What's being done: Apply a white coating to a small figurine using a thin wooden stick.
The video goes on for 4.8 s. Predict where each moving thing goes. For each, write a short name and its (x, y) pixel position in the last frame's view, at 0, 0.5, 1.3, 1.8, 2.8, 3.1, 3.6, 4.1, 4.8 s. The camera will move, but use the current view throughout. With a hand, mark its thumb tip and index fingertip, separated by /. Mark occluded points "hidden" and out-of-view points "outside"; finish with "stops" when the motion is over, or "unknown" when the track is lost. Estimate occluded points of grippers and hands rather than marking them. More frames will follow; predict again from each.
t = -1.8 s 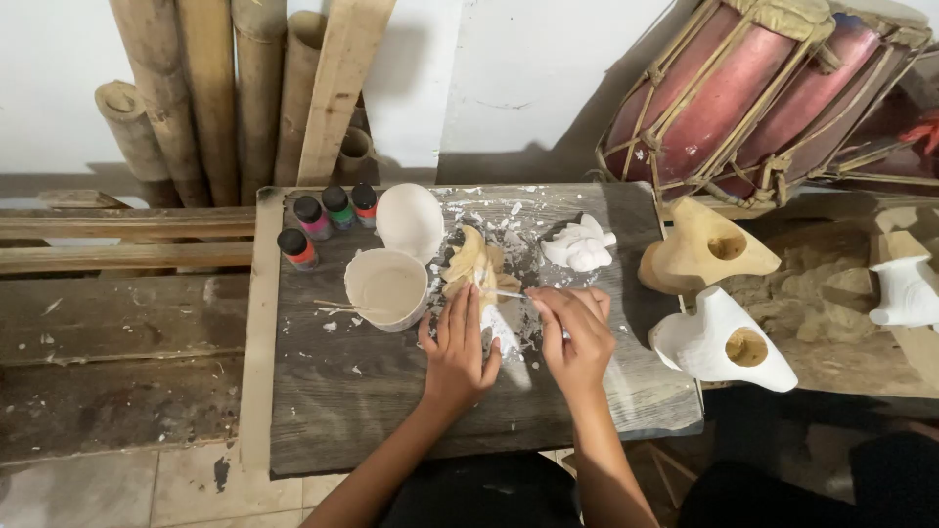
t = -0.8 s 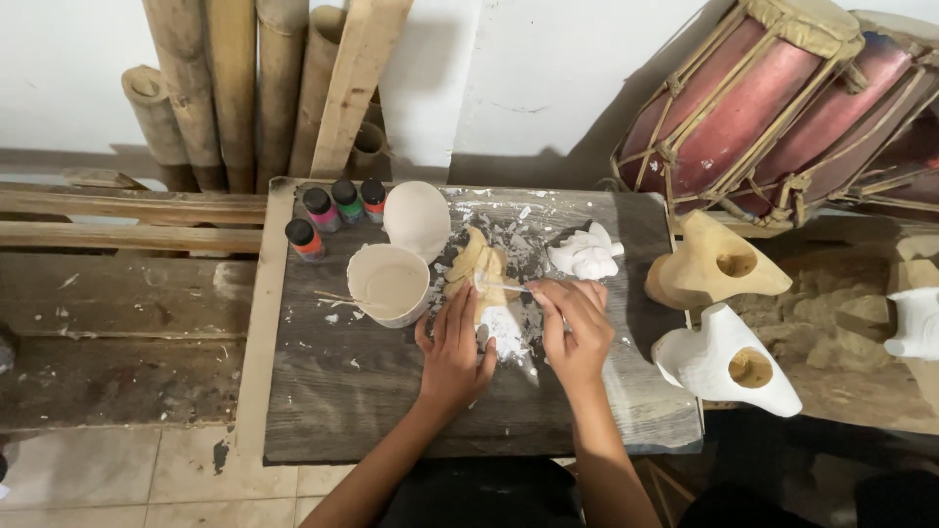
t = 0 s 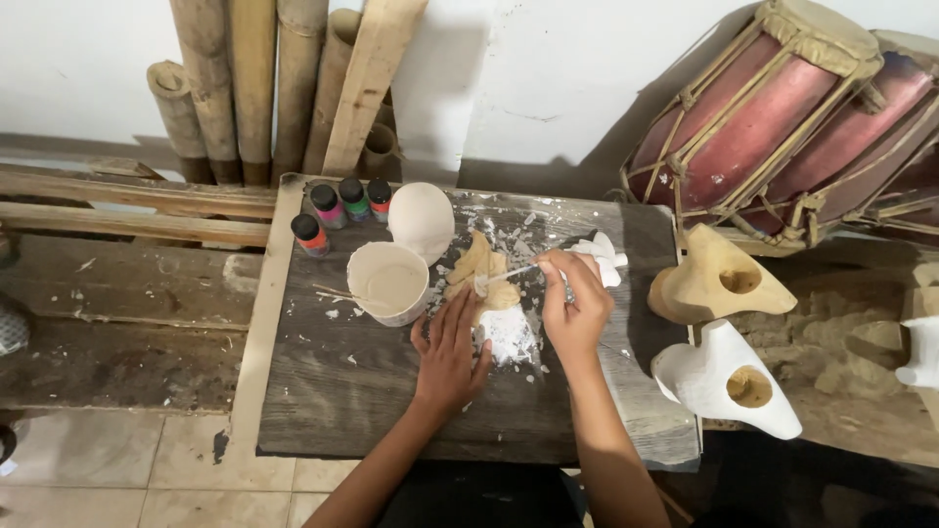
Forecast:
thin white-coated stick: (518, 271) (521, 252) (520, 275) (509, 283) (511, 281) (511, 271) (505, 263) stops
right hand: (547, 259)/(537, 263) (547, 241)/(539, 246) (549, 265)/(538, 269) (537, 276)/(527, 277) (542, 275)/(530, 273) (531, 266)/(523, 264) (527, 256)/(520, 254) (532, 245)/(526, 244) (523, 244)/(517, 245)

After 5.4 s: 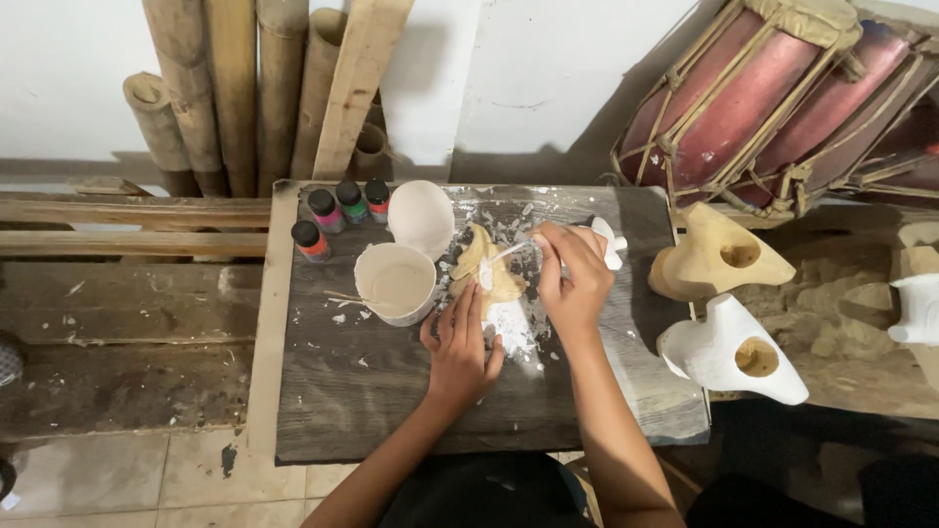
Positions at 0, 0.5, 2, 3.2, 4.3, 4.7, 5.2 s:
thin white-coated stick: (515, 248) (513, 246) (404, 277) (536, 245) (520, 262) (509, 274) (515, 282)
left hand: (495, 336)/(478, 288) (495, 337)/(478, 289) (502, 342)/(481, 342) (496, 337)/(477, 287) stops
right hand: (538, 234)/(532, 233) (534, 230)/(530, 231) (404, 275)/(398, 276) (592, 223)/(586, 225) (542, 257)/(538, 259) (518, 276)/(518, 276) (521, 290)/(523, 296)

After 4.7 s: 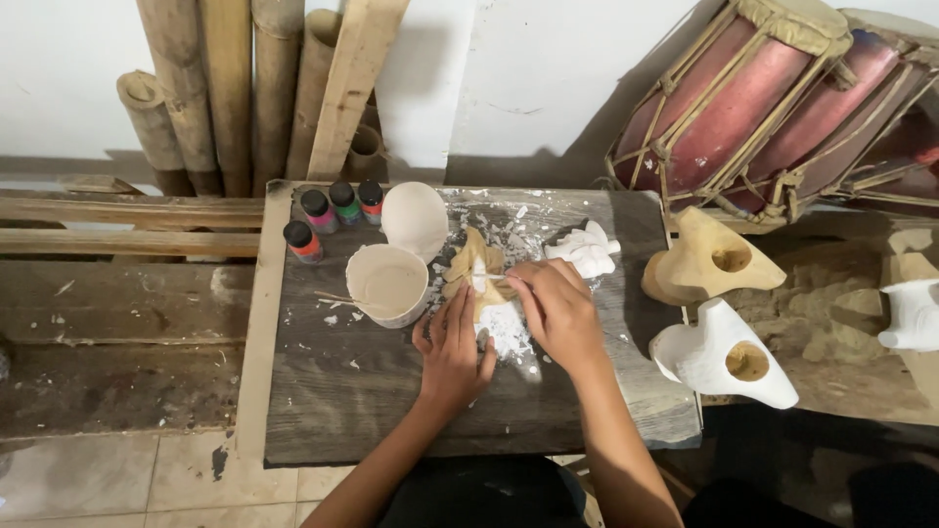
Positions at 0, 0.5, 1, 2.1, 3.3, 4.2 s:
thin white-coated stick: (499, 277) (504, 285) (510, 290) (513, 281) (513, 274) (522, 253)
right hand: (508, 279)/(508, 279) (510, 293)/(512, 299) (528, 303)/(522, 305) (536, 292)/(533, 297) (540, 281)/(536, 287) (552, 250)/(544, 258)

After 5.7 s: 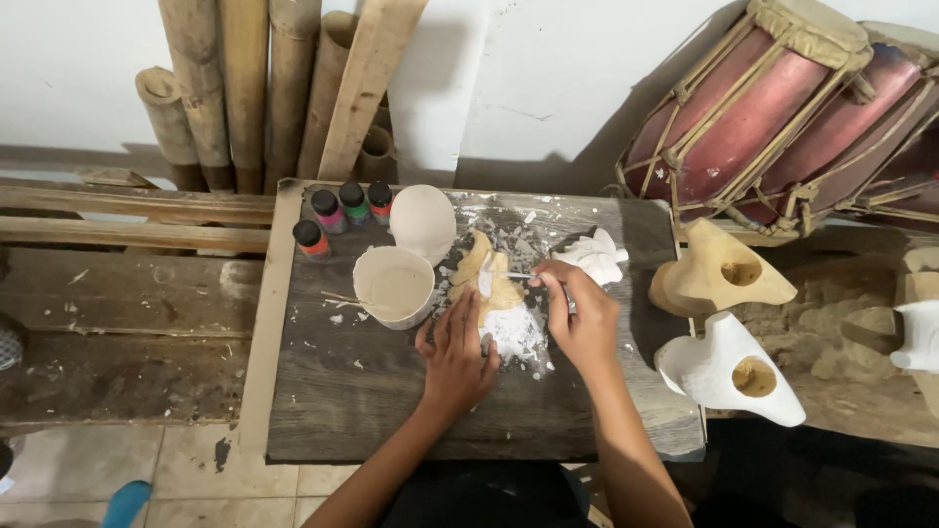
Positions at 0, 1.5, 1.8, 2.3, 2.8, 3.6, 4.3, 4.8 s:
thin white-coated stick: (521, 276) (522, 297) (519, 294) (522, 296) (518, 286) (516, 266) (526, 252) (528, 254)
right hand: (545, 273)/(538, 281) (554, 296)/(546, 301) (543, 293)/(536, 300) (552, 297)/(543, 302) (549, 286)/(538, 294) (548, 257)/(539, 263) (556, 241)/(545, 251) (562, 242)/(551, 252)

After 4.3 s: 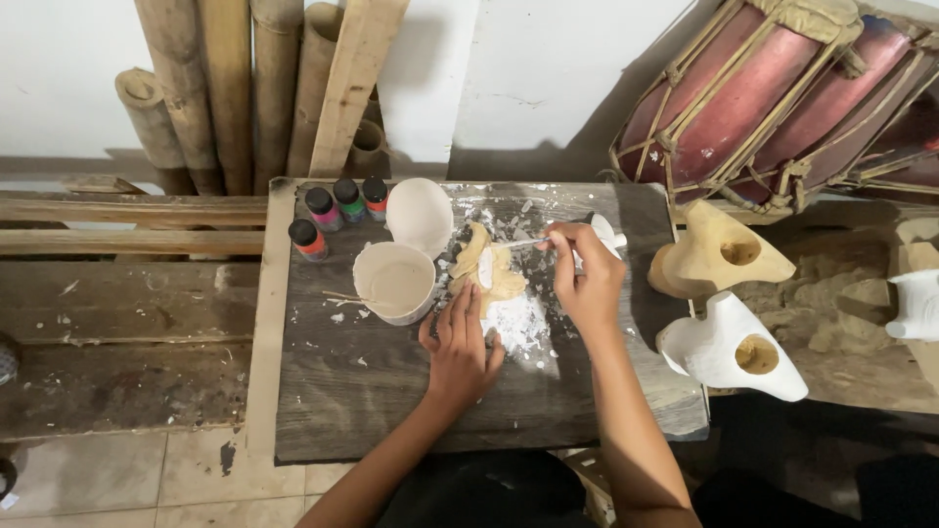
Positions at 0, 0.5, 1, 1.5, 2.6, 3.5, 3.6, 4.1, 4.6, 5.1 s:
thin white-coated stick: (527, 242) (529, 244) (528, 276) (531, 288) (527, 288) (528, 247) (529, 248) (415, 271) (391, 290) (445, 280)
left hand: (493, 335)/(476, 287) (493, 335)/(475, 289) (493, 336)/(476, 289) (493, 335)/(476, 288) (493, 335)/(477, 289) (492, 334)/(476, 289) (493, 334)/(476, 290) (493, 347)/(478, 318) (484, 348)/(472, 342) (484, 348)/(472, 299)
right hand: (556, 229)/(546, 240) (563, 230)/(552, 241) (564, 275)/(554, 281) (569, 285)/(559, 293) (561, 286)/(550, 292) (556, 236)/(546, 243) (557, 234)/(547, 243) (431, 264)/(425, 259) (388, 292)/(402, 294) (482, 274)/(474, 269)

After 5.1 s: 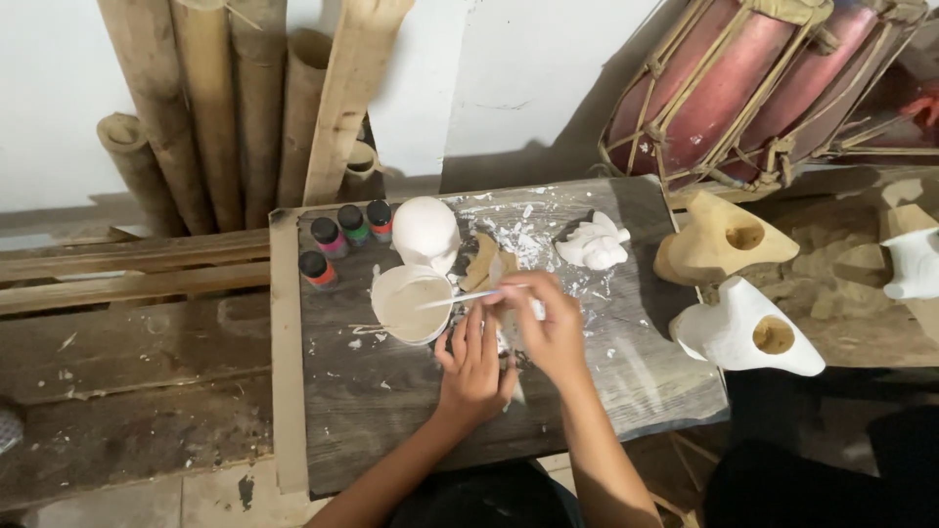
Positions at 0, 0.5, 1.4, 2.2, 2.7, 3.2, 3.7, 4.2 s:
thin white-coated stick: (467, 298) (568, 281) (557, 290) (563, 295) (570, 292) (564, 292) (564, 284) (556, 279)
right hand: (502, 288)/(494, 284) (627, 278)/(614, 278) (601, 275)/(589, 282) (597, 284)/(586, 290) (605, 282)/(593, 287) (591, 284)/(579, 289) (601, 274)/(588, 280) (591, 266)/(581, 275)

